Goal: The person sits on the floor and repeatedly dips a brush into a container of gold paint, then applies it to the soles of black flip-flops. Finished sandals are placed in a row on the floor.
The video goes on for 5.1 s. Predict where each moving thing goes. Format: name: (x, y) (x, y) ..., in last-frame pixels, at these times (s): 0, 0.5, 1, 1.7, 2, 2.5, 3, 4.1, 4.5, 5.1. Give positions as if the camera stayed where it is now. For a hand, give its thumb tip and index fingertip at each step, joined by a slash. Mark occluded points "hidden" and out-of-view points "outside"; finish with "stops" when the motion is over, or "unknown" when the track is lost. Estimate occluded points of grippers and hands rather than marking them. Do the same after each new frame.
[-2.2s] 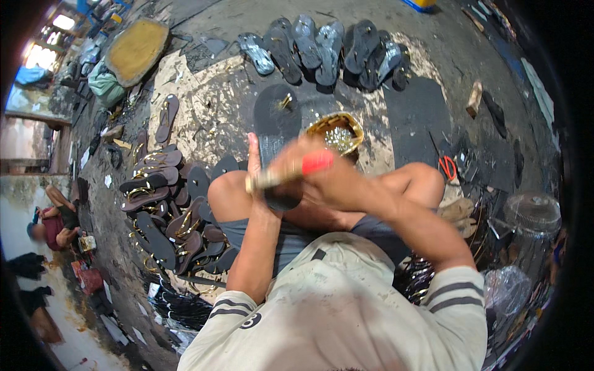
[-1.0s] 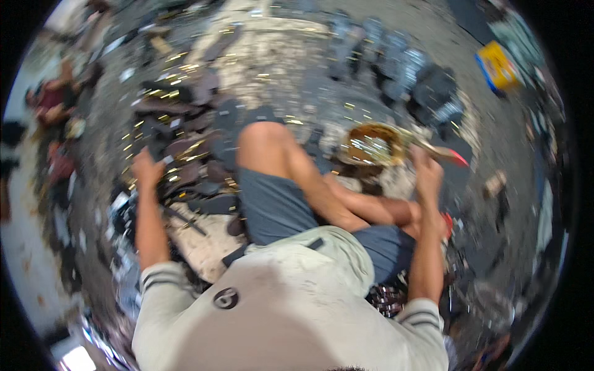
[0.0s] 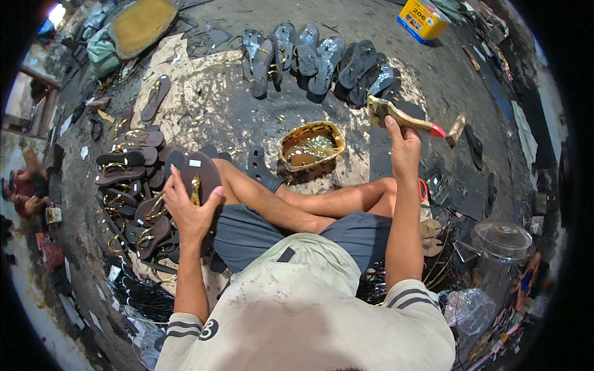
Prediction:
wooden brush with red tip: (404, 118) (304, 133) (276, 160) (310, 134) (314, 126) (314, 153) (281, 130) (396, 133) (318, 137) (396, 118)
black flip-flop with gold straps: (198, 190) (239, 186) (246, 193) (258, 214) (263, 229) (258, 131) (268, 134) (288, 51) stops
black flip-flop with gold straps: hidden (177, 168) (177, 168) (177, 168) (177, 168) (177, 168) (177, 168) (172, 169) (139, 156) (201, 182)
left hand: (222, 190)/(171, 167) (205, 170)/(233, 156) (205, 171)/(251, 148) (216, 195)/(260, 180) (234, 231)/(269, 220) (233, 128)/(266, 121) (244, 127)/(273, 117) (184, 162)/(158, 162) (147, 164)/(136, 159) (221, 199)/(180, 171)
right hand: (389, 118)/(389, 112) (291, 137)/(291, 132) (258, 181)/(258, 162) (302, 144)/(306, 137) (317, 136)/(319, 129) (305, 151)/(309, 143) (273, 159)/(269, 145) (383, 138)/(380, 136) (321, 145)/(323, 139) (381, 129)/(385, 124)

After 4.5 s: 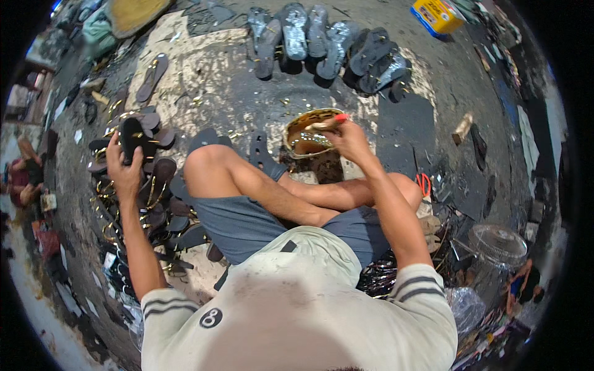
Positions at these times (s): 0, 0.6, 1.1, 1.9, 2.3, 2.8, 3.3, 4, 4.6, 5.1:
wooden brush with red tip: (325, 124) (410, 113) (287, 122) (325, 120) (369, 119) (319, 123) (308, 126) (462, 175) (346, 119) (361, 114)
black flip-flop with gold straps: (131, 144) (199, 174) (261, 197) (261, 208) (265, 193) (278, 118) (290, 133) (402, 93) (409, 105) (409, 105)
black flip-flop with gold straps: hidden (165, 180) (165, 180) (165, 180) (165, 180) (165, 180) (165, 180) (165, 180) (158, 185) (107, 187)
left hand: (141, 151)/(129, 146) (221, 190)/(176, 159) (219, 168)/(252, 144) (221, 186)/(270, 172) (241, 192)/(274, 185) (239, 111)/(275, 104) (257, 114)/(293, 110) (392, 84)/(383, 76) (160, 198)/(153, 192) (96, 194)/(95, 187)
right hand: (327, 134)/(330, 127) (393, 123)/(397, 117) (265, 137)/(269, 119) (313, 132)/(318, 124) (356, 126)/(361, 122) (297, 153)/(295, 136) (291, 163)/(285, 145) (453, 177)/(451, 167) (342, 131)/(345, 128) (350, 124)/(352, 116)

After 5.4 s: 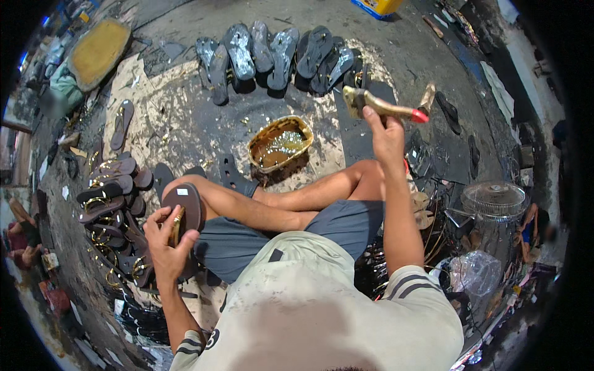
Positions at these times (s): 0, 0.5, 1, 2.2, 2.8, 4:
wooden brush with red tip: (383, 107) (249, 137) (243, 139) (262, 168) (342, 166) (290, 131)
black flip-flop with gold straps: (181, 221) (185, 215) (220, 212) (210, 140) (287, 131) (344, 87)
black flip-flop with gold straps: (163, 181) (163, 181) (163, 181) (163, 181) (163, 181) (152, 173)
left hand: (195, 233)/(178, 208) (158, 187)/(185, 166) (175, 188)/(213, 160) (192, 144)/(225, 121) (270, 114)/(297, 120) (149, 182)/(144, 178)
right hand: (364, 110)/(364, 104) (235, 150)/(235, 142) (230, 173)/(223, 158) (250, 185)/(248, 169) (320, 180)/(321, 165) (288, 141)/(291, 135)

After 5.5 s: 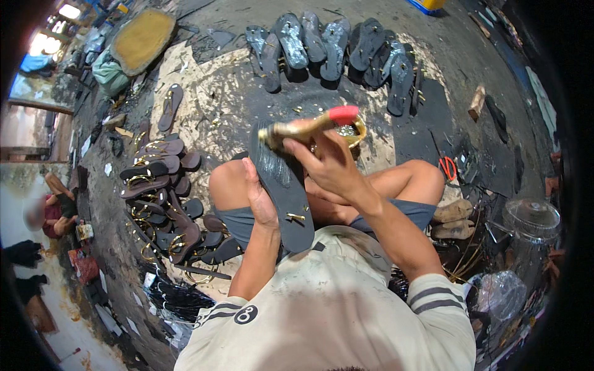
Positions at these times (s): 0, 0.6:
wooden brush with red tip: (308, 126) (358, 107)
black flip-flop with gold straps: (281, 185) (284, 202)
left hand: (241, 163)/(272, 142) (247, 181)/(291, 162)
right hand: (292, 152)/(289, 135) (340, 116)/(341, 114)

